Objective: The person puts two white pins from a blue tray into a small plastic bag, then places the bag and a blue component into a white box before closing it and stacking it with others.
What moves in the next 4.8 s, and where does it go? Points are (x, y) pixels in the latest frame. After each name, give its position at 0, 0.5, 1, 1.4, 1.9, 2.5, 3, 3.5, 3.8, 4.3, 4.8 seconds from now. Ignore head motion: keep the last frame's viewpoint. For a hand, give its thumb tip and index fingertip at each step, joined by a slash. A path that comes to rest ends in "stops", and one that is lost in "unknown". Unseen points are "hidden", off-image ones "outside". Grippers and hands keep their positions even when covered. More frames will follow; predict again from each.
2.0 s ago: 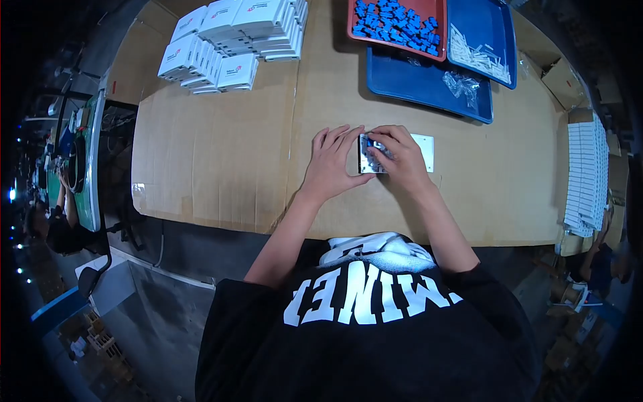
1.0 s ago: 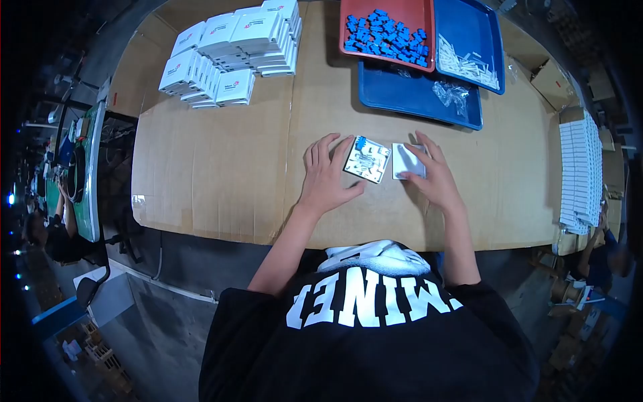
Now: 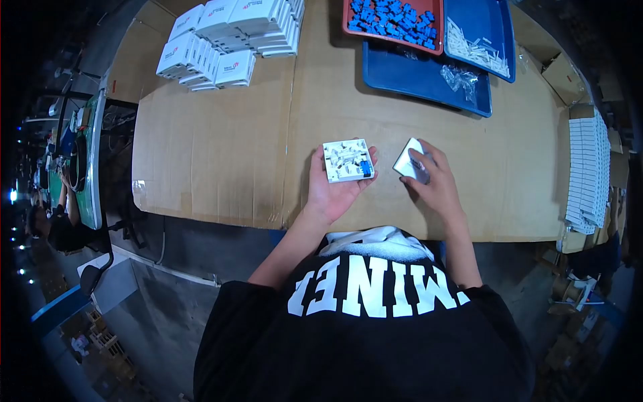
white plastic box base: (348, 161) (365, 167) (380, 175) (381, 179) (380, 183) (382, 179) (380, 179) (379, 180) (370, 186) (375, 188) (395, 186)
white box lid with logo: (410, 161) (463, 134) (410, 152) (389, 156) (381, 163) (384, 155) (382, 155) (378, 162) (378, 180) (385, 190) (396, 198)
left hand: (324, 147)/(360, 141) (345, 146)/(385, 153) (362, 151)/(398, 161) (362, 154)/(394, 160) (361, 156)/(394, 158) (367, 154)/(393, 159) (371, 155)/(393, 159) (371, 154)/(394, 161) (359, 155)/(388, 160) (365, 155)/(393, 161) (396, 197)/(402, 167)
right hand: (408, 179)/(413, 153) (492, 134)/(463, 109) (420, 145)/(398, 130) (394, 165)/(380, 147) (386, 175)/(374, 155) (386, 156)/(375, 165) (383, 154)/(377, 171) (377, 157)/(371, 169) (377, 185)/(370, 159) (377, 212)/(377, 167) (419, 200)/(408, 168)

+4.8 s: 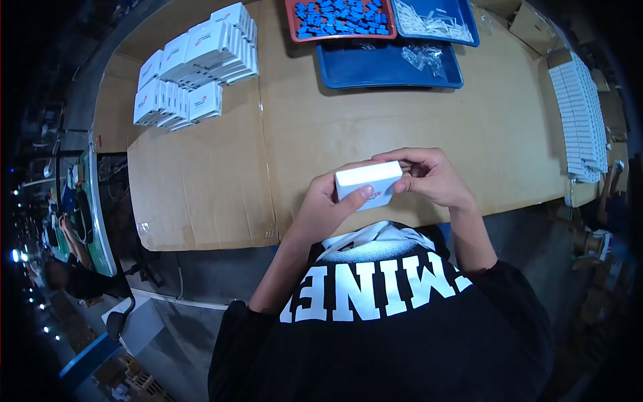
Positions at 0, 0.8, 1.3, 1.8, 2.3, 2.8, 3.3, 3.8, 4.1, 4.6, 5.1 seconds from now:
white plastic box base: (369, 181) (357, 155) (369, 162) (373, 173) (374, 170) (360, 170) (361, 161) (377, 193) (372, 198) (430, 214) (538, 190)
white box lid with logo: (370, 193) (354, 167) (370, 175) (375, 184) (376, 178) (366, 177) (362, 174) (380, 205) (401, 210) (426, 217) hidden
left hand: (370, 192)/(372, 160) (344, 167)/(339, 138) (366, 182)/(359, 152) (365, 192)/(359, 163) (373, 187)/(364, 153) (361, 183)/(357, 164) (360, 179)/(350, 154) (324, 195)/(347, 173) (351, 209)/(356, 186) (400, 247)/(408, 210) (429, 220)/(435, 196)
right hand: (393, 190)/(377, 160) (377, 184)/(376, 155) (382, 181)/(376, 151) (383, 192)/(381, 162) (386, 187)/(384, 160) (375, 180)/(371, 159) (378, 171)/(377, 149) (393, 197)/(386, 168) (407, 190)/(400, 161) (419, 221)/(427, 193) (548, 198)/(540, 187)

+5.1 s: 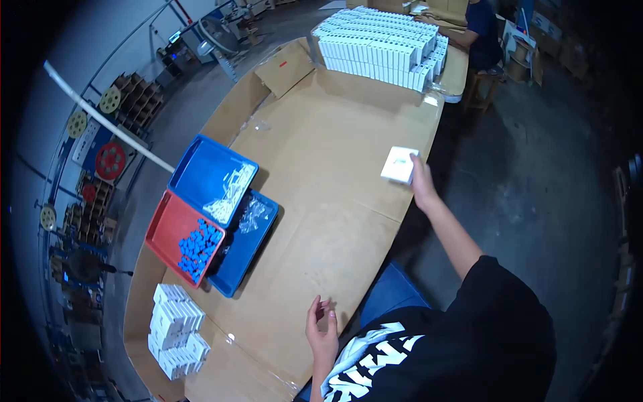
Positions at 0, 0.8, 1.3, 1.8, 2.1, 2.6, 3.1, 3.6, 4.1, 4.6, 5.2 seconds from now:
white plastic box base: (400, 165) (426, 59) (416, 59) (418, 60) (413, 60) hidden hidden hidden hidden hidden hidden
white plastic box base: hidden hidden hidden hidden hidden hidden (160, 296) (160, 296) (158, 298) (134, 310) (256, 343)
white box lid with logo: hidden hidden hidden hidden hidden hidden (158, 295) (158, 295) (156, 297) (134, 307) (255, 338)
left hand: (332, 313)/(319, 298) (342, 284)/(325, 271) (343, 282)/(327, 270) (343, 282)/(328, 270) (342, 283)/(327, 270) (337, 283)/(321, 272) (296, 320)/(285, 314) (263, 383)/(249, 384) (261, 384)/(250, 386) (263, 384)/(250, 385) (230, 343)/(251, 325)
right hand: (412, 156)/(401, 158) (417, 61)/(430, 57) (408, 62)/(419, 55) (405, 64)/(421, 60) (403, 65)/(420, 58) (356, 184)/(363, 186) (309, 296)/(310, 294) (149, 300)/(149, 289) (154, 314)/(157, 294) (141, 324)/(120, 301) (262, 349)/(225, 344)

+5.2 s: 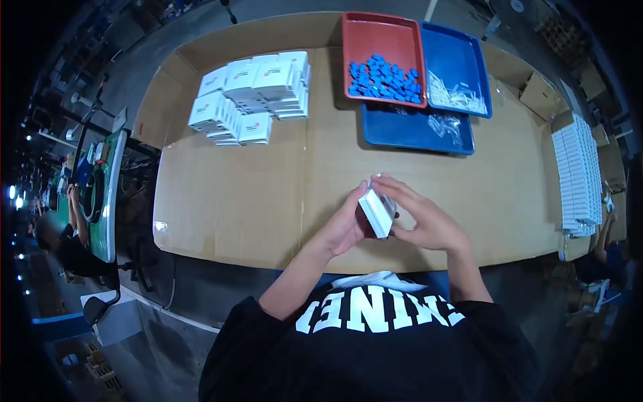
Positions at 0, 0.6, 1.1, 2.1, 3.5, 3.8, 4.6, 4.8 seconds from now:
white plastic box base: (376, 212) (389, 201) (394, 197) (391, 188) (389, 190) (384, 191) (370, 191) (368, 188)
white box lid with logo: (383, 209) (398, 202) (401, 199) (399, 189) (397, 192) (391, 192) (378, 191) (375, 187)
left hand: (361, 184)/(389, 194) (383, 190)/(402, 192) (386, 182)/(405, 186) (385, 182)/(398, 186) (383, 173)/(399, 177) (378, 175)/(394, 179) (367, 178)/(379, 176) (369, 180)/(360, 163)
right hand: (395, 230)/(376, 186) (386, 224)/(397, 182) (388, 222)/(399, 176) (401, 211)/(392, 168) (391, 209)/(393, 166) (383, 208)/(387, 171) (385, 208)/(380, 171) (377, 204)/(377, 177)

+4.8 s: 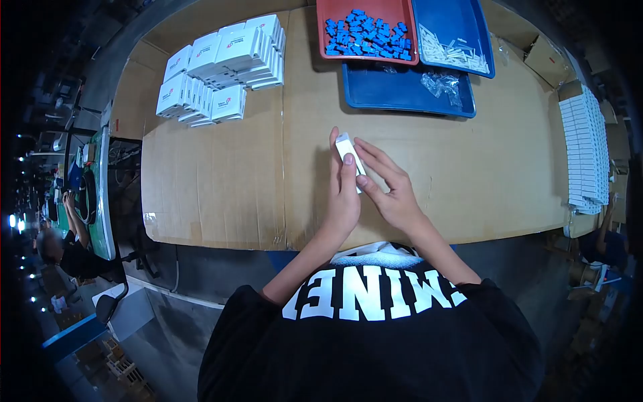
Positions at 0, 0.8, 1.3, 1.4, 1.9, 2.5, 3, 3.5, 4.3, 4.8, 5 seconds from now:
white plastic box base: (349, 161) (347, 159) (353, 160) (348, 161) (349, 171) (353, 180) (359, 152) (381, 184) (356, 164) (351, 165) (348, 165)
white box lid with logo: (357, 160) (357, 160) (360, 160) (355, 159) (357, 169) (363, 173) (371, 153) (393, 182) (366, 161) (358, 161) (356, 162)
left hand: (347, 154)/(338, 132) (347, 174)/(336, 132) (359, 188)/(339, 133) (350, 190)/(336, 137) (349, 213)/(329, 138) (346, 198)/(349, 146) (371, 188)/(348, 125) (365, 153)/(401, 155) (362, 161)/(367, 149) (348, 158)/(358, 156) (346, 159)/(354, 156)
right hand: (358, 182)/(357, 149) (360, 191)/(359, 157) (355, 169)/(356, 148) (350, 174)/(353, 150) (344, 184)/(350, 148) (362, 185)/(356, 154) (373, 177)/(377, 142) (381, 216)/(392, 155) (383, 188)/(382, 150) (372, 187)/(366, 160) (368, 185)/(362, 159)

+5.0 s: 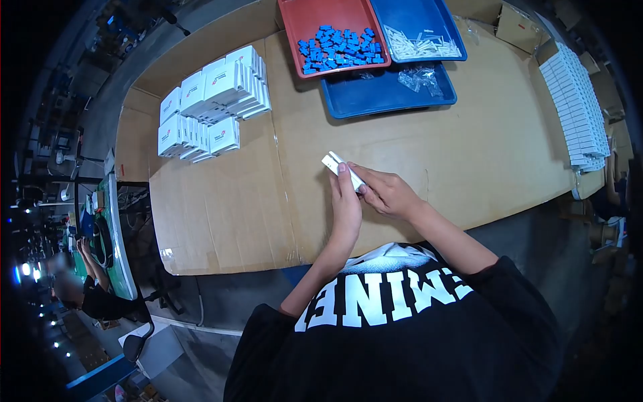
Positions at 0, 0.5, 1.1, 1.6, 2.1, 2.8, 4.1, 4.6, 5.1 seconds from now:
white plastic box base: (341, 173) (342, 175) (342, 172) (339, 167) (339, 169) (356, 172) (349, 180) (359, 201) (363, 185)
white box lid with logo: (348, 169) (349, 171) (349, 169) (348, 169) (349, 171) (349, 174) (357, 176) (368, 199) (405, 158)
left hand: (337, 167)/(346, 164) (341, 169)/(352, 169) (352, 176)/(320, 147) (335, 169)/(327, 145) (334, 182)/(327, 145) (366, 193)/(334, 141) (324, 162)/(353, 150) (341, 178)/(371, 177) (335, 173)/(363, 162)
right hand: (362, 188)/(352, 164) (362, 191)/(358, 172) (368, 178)/(359, 158) (350, 194)/(350, 159) (353, 198)/(351, 165) (357, 166)/(348, 161) (359, 199)/(364, 142) (359, 223)/(353, 179) (415, 147)/(421, 128)

